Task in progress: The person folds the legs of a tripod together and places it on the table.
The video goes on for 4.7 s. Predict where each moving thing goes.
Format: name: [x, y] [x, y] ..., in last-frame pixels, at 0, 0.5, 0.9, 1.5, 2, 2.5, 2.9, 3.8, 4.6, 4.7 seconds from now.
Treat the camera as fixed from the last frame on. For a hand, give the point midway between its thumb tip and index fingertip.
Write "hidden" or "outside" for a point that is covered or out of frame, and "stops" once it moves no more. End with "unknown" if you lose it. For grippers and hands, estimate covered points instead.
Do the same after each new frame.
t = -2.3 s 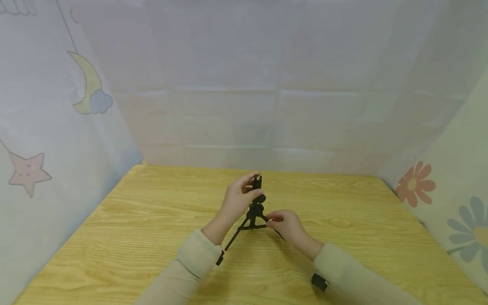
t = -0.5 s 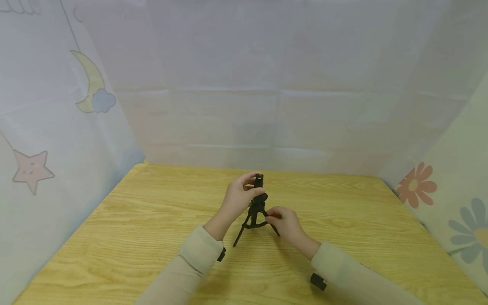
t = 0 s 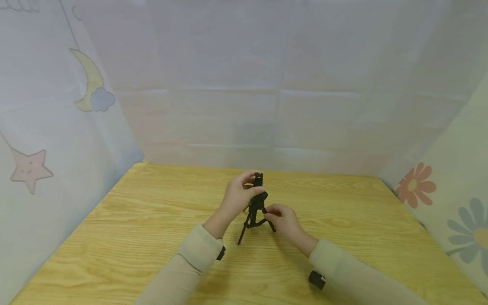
left hand: [268, 180] [272, 181] [272, 180] [271, 181] [271, 181] [254, 196] [256, 209] [257, 211] [261, 232] [261, 232]

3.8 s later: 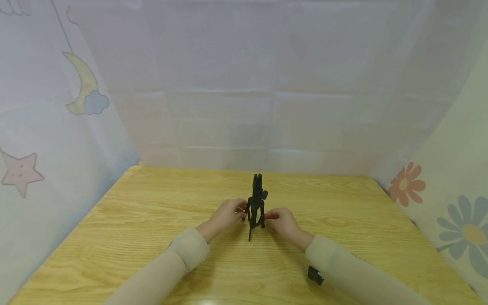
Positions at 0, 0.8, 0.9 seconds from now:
left hand: [253, 211] [258, 232] [257, 232]

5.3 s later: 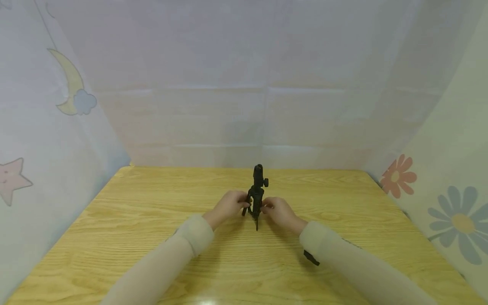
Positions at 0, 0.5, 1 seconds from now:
left hand: [256, 206] [254, 214] [255, 215]
right hand: [266, 210] [269, 219] [270, 219]

